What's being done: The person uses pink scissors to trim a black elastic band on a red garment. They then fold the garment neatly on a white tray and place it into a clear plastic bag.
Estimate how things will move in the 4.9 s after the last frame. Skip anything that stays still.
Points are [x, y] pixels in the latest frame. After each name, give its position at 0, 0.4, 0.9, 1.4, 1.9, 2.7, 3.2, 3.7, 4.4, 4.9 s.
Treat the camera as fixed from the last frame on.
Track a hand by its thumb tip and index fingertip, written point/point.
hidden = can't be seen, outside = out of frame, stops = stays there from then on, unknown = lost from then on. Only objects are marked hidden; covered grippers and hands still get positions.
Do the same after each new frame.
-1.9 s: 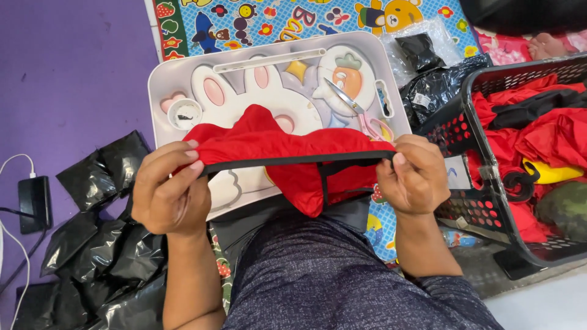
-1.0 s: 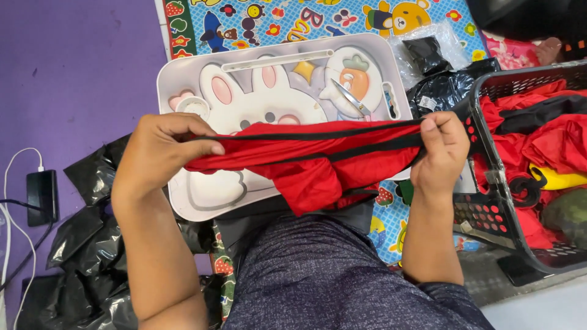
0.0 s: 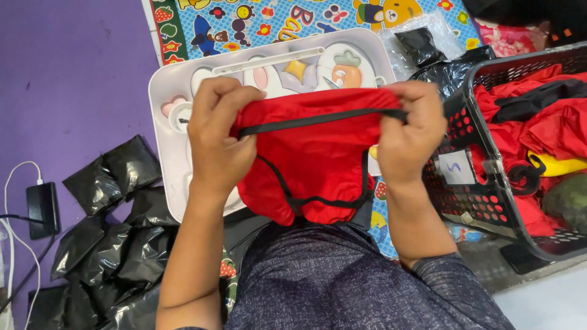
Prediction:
red garment with black elastic trim: [312, 151] [315, 131] [305, 162] [306, 169] [305, 163] [293, 163] [297, 175] [301, 178] [301, 175] [313, 128]
left hand: [253, 120]/[260, 95] [216, 140]/[197, 133] [283, 149]/[262, 123] [295, 176]/[294, 143] [283, 149]/[293, 157] [312, 175]/[305, 167] [301, 171]/[302, 166] [297, 157]/[303, 159] [294, 155]/[305, 149] [220, 154]/[227, 138]
right hand: [390, 106]/[386, 91] [448, 106]/[452, 81] [330, 143]/[366, 100] [320, 147]/[315, 153] [334, 138]/[334, 140] [323, 158]/[319, 172] [318, 148]/[311, 157] [317, 160]/[313, 160] [308, 159]/[309, 153] [415, 110]/[416, 114]

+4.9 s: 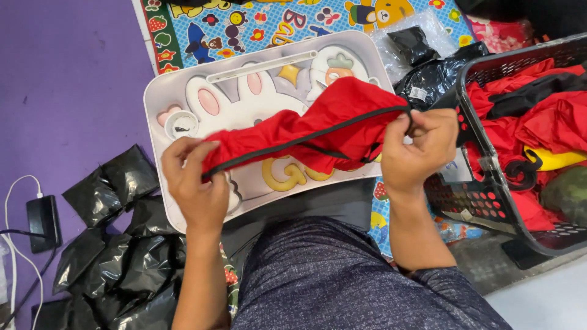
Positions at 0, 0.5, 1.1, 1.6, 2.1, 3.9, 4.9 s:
red garment with black elastic trim: [307, 131] [272, 147] [258, 152] [241, 147] [224, 160] [232, 89] [248, 106]
left hand: [214, 160]/[219, 145] [149, 153]/[142, 147] [150, 143]/[149, 127] [103, 150]/[102, 128] [71, 169]/[80, 158] [45, 106]/[47, 107] [202, 182]/[194, 163]
right hand: [410, 109]/[412, 114] [399, 109]/[390, 99] [347, 122]/[349, 114] [326, 140]/[336, 130] [340, 143]/[352, 119] [385, 129]/[380, 118] [367, 165]/[367, 156]

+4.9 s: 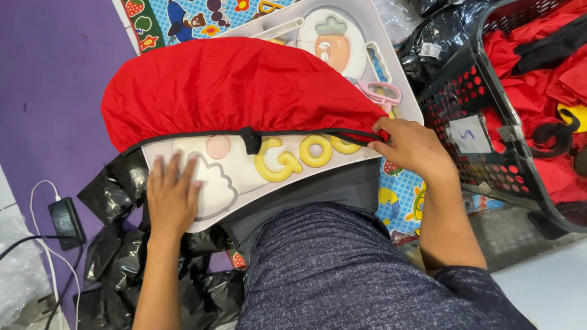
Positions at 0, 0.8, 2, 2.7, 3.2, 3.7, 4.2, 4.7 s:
red garment with black elastic trim: [238, 92] [250, 86] [260, 114] [251, 91] [255, 93] [253, 90] stops
pink-handled scissors: [374, 90] [374, 96] [433, 110] [409, 165] [406, 169] [400, 175] stops
left hand: [199, 179]/[189, 160] [231, 126]/[235, 117] [274, 162]/[274, 177] [267, 110]/[266, 120] [269, 108]/[271, 110] [268, 112]/[273, 115] [256, 126]/[249, 121] [242, 120]/[248, 104]
right hand: [377, 147]/[377, 135] [370, 111]/[374, 82] [430, 125]/[434, 113] [402, 169]/[415, 170] [394, 179]/[404, 180] [281, 140]/[274, 129] [273, 131]/[281, 120] [276, 132]/[281, 119]

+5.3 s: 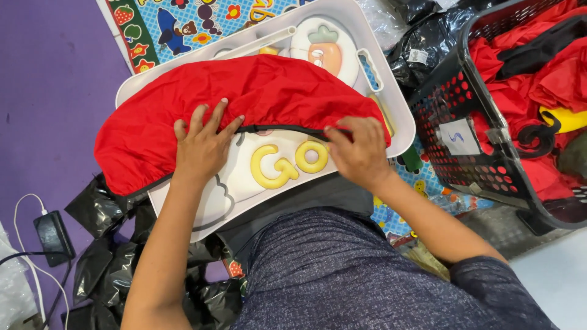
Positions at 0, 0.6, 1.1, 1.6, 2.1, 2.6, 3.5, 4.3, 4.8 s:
red garment with black elastic trim: [240, 99] [243, 97] [237, 100] [235, 95] [234, 91] [237, 87] [244, 90] [251, 91] [268, 85]
left hand: [229, 128]/[240, 116] [219, 122]/[228, 118] [312, 143]/[292, 127] [316, 148]/[297, 124] [317, 151]/[301, 124] [318, 151]/[304, 125] [324, 161]/[312, 133] [335, 172]/[329, 140] [306, 148]/[305, 127]
right hand: [326, 143]/[327, 127] [349, 158]/[347, 154] [349, 164]/[344, 158] [307, 102]/[296, 89] [284, 50]/[276, 37] [294, 57]/[283, 41] [320, 80]/[314, 56] [341, 146]/[336, 121] [319, 135]/[312, 118]

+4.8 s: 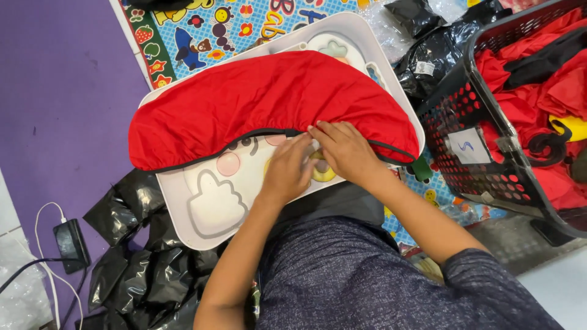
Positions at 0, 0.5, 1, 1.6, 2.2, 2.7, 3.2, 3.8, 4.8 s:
red garment with black elastic trim: [271, 99] [276, 103] [272, 108] [266, 118] [269, 113] [271, 113] [265, 114] [277, 116] [281, 114]
left hand: [309, 159]/[308, 139] [142, 146]/[141, 145] [140, 175]/[141, 177] [159, 184]/[124, 173] [166, 193]/[155, 173] [154, 189]/[157, 184] [194, 166]/[197, 148] [198, 155]/[191, 129] [239, 75]/[236, 78]
right hand: [321, 146]/[314, 130] [295, 143]/[290, 130] [295, 143]/[293, 135] [287, 150]/[281, 135] [219, 142]/[200, 129] [205, 186]/[185, 167] [213, 202]/[197, 180] [224, 205]/[199, 189] [295, 163]/[286, 149]

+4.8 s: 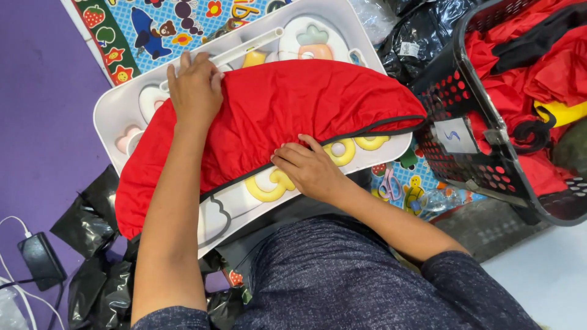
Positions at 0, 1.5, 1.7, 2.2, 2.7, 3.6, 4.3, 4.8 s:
red garment with black elastic trim: [266, 117] [268, 111] [270, 107] [281, 107] [250, 136] [247, 141] [244, 143] [239, 138]
left hand: [217, 75]/[213, 78] [299, 147]/[306, 116] [299, 144]/[307, 119] [151, 188]/[130, 182] [187, 200]/[182, 202] [188, 198]/[184, 191] [170, 195]/[157, 186] [280, 179]/[268, 150]
right hand: [285, 171]/[273, 157] [407, 112]/[418, 95] [418, 99]/[441, 78] [439, 85]/[465, 70] [321, 124]/[327, 116] [287, 164]/[282, 136] [284, 180]/[280, 166] [295, 105]/[290, 81]

